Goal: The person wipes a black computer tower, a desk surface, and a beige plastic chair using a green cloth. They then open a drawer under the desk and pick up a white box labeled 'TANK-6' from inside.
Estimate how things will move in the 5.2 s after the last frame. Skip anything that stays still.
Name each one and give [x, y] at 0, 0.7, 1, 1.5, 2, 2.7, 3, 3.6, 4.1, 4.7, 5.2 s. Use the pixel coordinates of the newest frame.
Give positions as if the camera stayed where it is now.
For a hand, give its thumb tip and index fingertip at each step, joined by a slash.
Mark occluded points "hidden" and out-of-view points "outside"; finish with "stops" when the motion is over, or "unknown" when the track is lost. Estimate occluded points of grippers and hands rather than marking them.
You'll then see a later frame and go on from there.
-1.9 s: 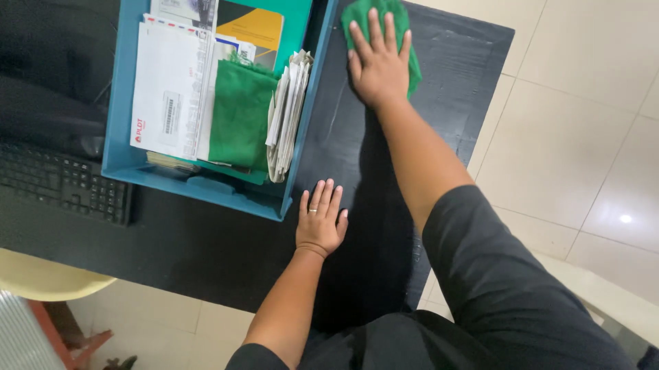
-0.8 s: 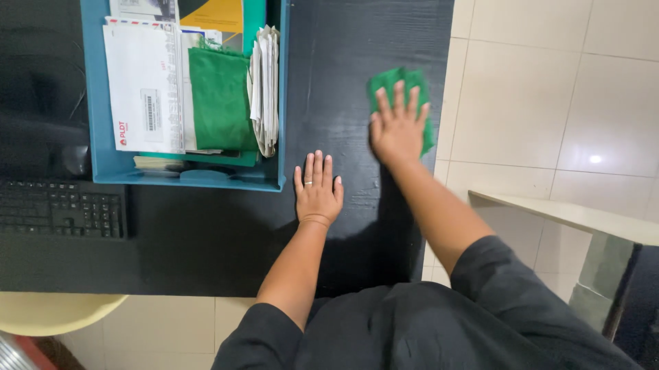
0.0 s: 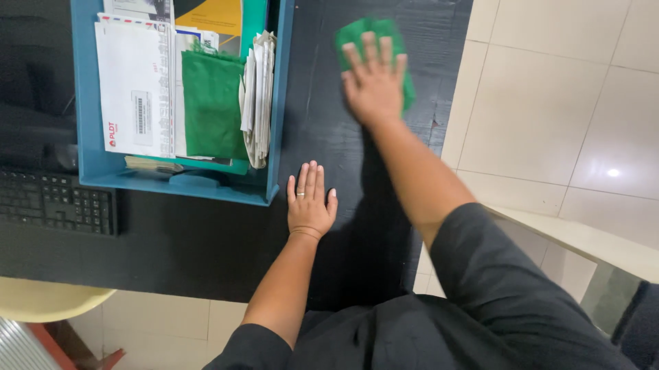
green cleaning cloth: [375, 62] [410, 193] [388, 282] [329, 302] [382, 325] outside outside outside outside outside outside
left hand: [333, 192]/[319, 167] [332, 194]/[319, 169] [318, 233]/[308, 199] [282, 290]/[284, 262] [286, 290]/[284, 260] outside outside outside outside outside outside
right hand: [346, 77]/[348, 46] [381, 198]/[392, 173] [362, 277]/[376, 256] [306, 314]/[309, 288] [358, 336]/[365, 310] outside outside outside outside outside outside

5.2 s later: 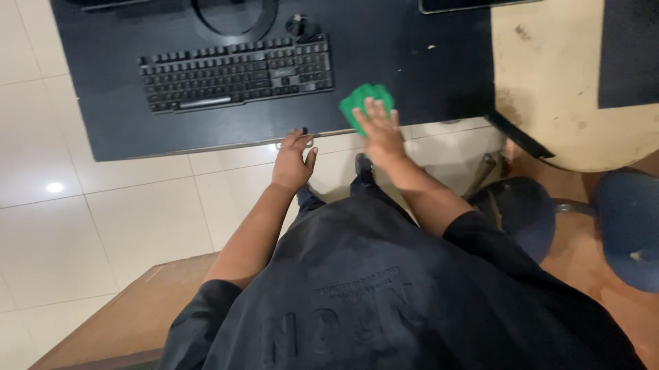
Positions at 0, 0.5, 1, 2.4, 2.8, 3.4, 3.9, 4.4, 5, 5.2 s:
green cleaning cloth: [369, 109] [470, 67] [403, 56] [364, 43] [389, 92] [303, 122] [173, 140] [86, 147] [129, 156] [183, 150]
left hand: [315, 150]/[311, 137] [342, 149]/[321, 122] [343, 137]/[322, 124] [339, 138]/[319, 124] [339, 146]/[319, 124] [292, 163]/[281, 141] [194, 193]/[186, 180] [170, 207]/[163, 197] [219, 201]/[215, 194] [254, 190]/[250, 183]
right hand: [364, 137]/[354, 110] [438, 70]/[456, 47] [387, 78]/[385, 52] [352, 68]/[345, 44] [380, 118]/[372, 94] [308, 149]/[288, 135] [187, 163]/[163, 156] [104, 169]/[80, 161] [139, 167]/[116, 165] [197, 160]/[176, 161]

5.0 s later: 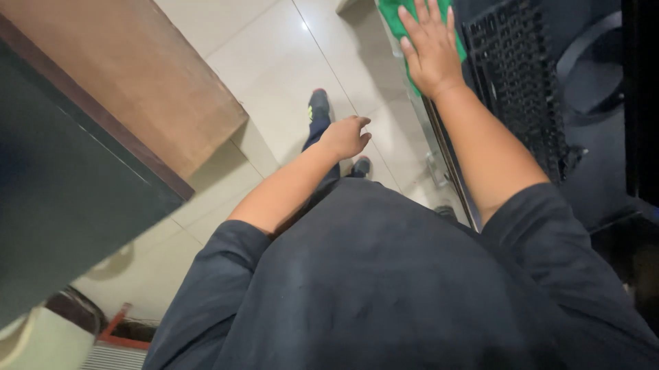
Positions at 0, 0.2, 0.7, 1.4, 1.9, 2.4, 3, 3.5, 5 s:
green cleaning cloth: [420, 29] [439, 94] [487, 197] [491, 213] [488, 209] [489, 213] [414, 229] [390, 219] [404, 232]
light grey desk drawer: [433, 164] [433, 164] [440, 159] [417, 181] [412, 184] [413, 189] [417, 190] [422, 193] [443, 203]
left hand: [369, 136]/[369, 121] [389, 162]/[388, 148] [429, 191]/[437, 179] [393, 208]/[398, 197] [380, 220]/[384, 205] [397, 181]/[362, 156] [385, 178]/[369, 158] [369, 189]/[355, 169] [360, 184]/[370, 181]
right hand: [404, 43]/[400, 10] [427, 111]/[422, 88] [473, 206]/[477, 189] [477, 217]/[482, 201] [473, 215]/[479, 200] [475, 216]/[480, 203] [408, 241]/[413, 226] [387, 222]/[388, 208] [390, 232]/[397, 220]

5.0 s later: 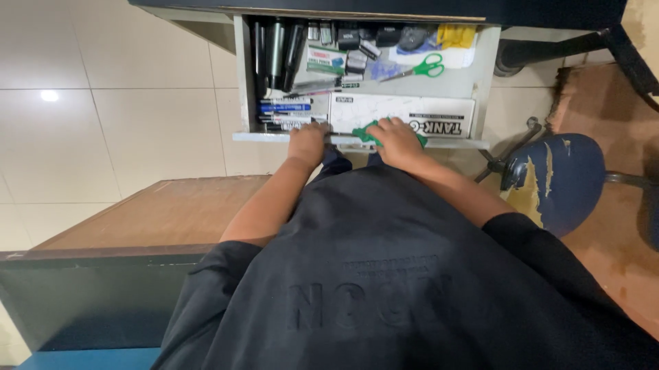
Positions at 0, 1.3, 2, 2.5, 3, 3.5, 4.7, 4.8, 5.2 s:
green cleaning cloth: [387, 135] [410, 123] [394, 124] [435, 126] [393, 125] [390, 125] [426, 101] [435, 105] [457, 71]
long white TANK box: [403, 116] [403, 116] [403, 116] [403, 116] [403, 116] [404, 117] [372, 101] [363, 97] [407, 60]
left hand: [322, 143]/[326, 132] [337, 139]/[330, 131] [334, 149]/[326, 142] [347, 138]/[335, 129] [350, 131]/[337, 129] [359, 118]/[332, 127] [299, 110]/[279, 112] [284, 108]/[278, 110] [290, 106]/[302, 110]
right hand: [378, 148]/[368, 134] [400, 122]/[399, 109] [390, 131]/[387, 116] [428, 127]/[433, 116] [382, 123]/[385, 112] [382, 122]/[382, 111] [418, 90]/[419, 93] [432, 87]/[426, 95] [473, 34]/[430, 43]

